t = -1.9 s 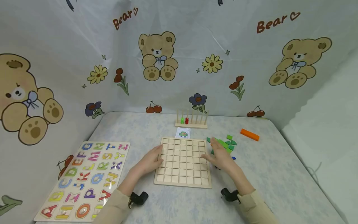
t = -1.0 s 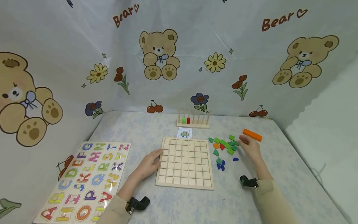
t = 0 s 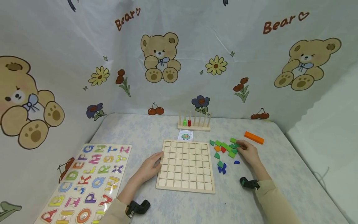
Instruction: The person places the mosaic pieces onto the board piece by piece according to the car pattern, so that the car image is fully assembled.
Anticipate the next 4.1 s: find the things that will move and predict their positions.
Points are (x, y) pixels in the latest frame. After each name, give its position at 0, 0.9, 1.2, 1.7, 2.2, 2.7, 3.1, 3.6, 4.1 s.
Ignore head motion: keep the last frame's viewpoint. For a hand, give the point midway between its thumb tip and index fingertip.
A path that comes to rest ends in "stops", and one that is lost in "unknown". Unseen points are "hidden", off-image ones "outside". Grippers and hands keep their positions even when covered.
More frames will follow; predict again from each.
dark green quarter-circle piece: (237, 146) (236, 146) (236, 146) (238, 142) (226, 140) (213, 143) (202, 146) (195, 148) (192, 152)
right hand: (240, 145) (239, 146) (239, 146) (240, 141) (228, 140) (213, 143) (203, 146) (196, 148) (193, 153)

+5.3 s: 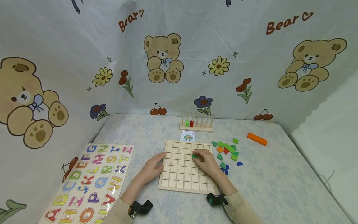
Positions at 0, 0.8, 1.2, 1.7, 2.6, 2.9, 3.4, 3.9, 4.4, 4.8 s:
light green square piece: (235, 141) (235, 141) (235, 141) (235, 141) (235, 141) (235, 140) (235, 141) (230, 139) (217, 141) (205, 145)
right hand: (195, 157) (202, 148) (224, 141) (239, 140) (241, 141) (241, 141) (240, 141) (235, 138) (222, 142) (209, 145)

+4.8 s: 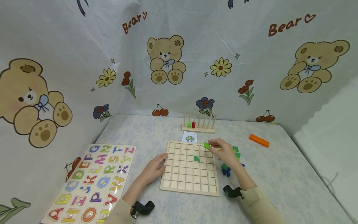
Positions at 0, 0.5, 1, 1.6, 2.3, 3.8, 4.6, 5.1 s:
light green square piece: (207, 146) (195, 149) (191, 151) (191, 153) (191, 156) stops
right hand: (211, 146) (198, 150) (195, 151) (195, 153) (194, 156) (200, 148) (220, 143) (220, 145)

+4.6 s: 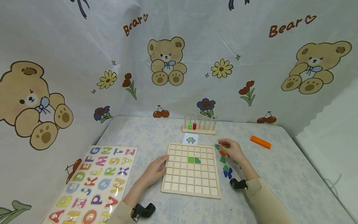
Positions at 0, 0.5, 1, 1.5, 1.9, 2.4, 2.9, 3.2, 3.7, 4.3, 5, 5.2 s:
dark green quarter-circle piece: (217, 147) (217, 147) (218, 147) (217, 146) (217, 147) (218, 146) (217, 143) (209, 145) (197, 148) (186, 153) (185, 157) (185, 158)
right hand: (222, 144) (221, 146) (221, 147) (219, 145) (219, 145) (222, 145) (221, 143) (213, 145) (201, 148) (190, 153) (188, 157) (188, 158)

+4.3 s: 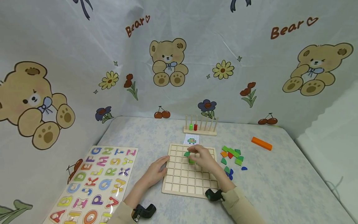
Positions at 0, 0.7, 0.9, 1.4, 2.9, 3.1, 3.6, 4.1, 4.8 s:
right hand: (191, 154) (189, 158) (189, 159) (188, 159) (189, 158) (188, 159) (190, 154) (219, 146) (228, 157)

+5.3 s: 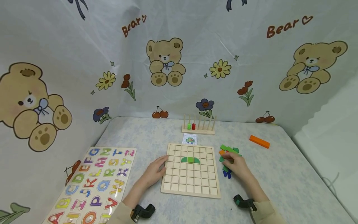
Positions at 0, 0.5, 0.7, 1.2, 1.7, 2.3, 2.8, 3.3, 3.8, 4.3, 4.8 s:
dark green quarter-circle piece: (222, 160) (221, 159) (221, 159) (221, 160) (222, 160) (221, 154) (205, 155) (186, 157) (176, 161) (176, 164) (177, 166)
right hand: (225, 159) (221, 160) (221, 160) (224, 160) (225, 160) (225, 154) (209, 155) (189, 157) (180, 161) (179, 164) (179, 166)

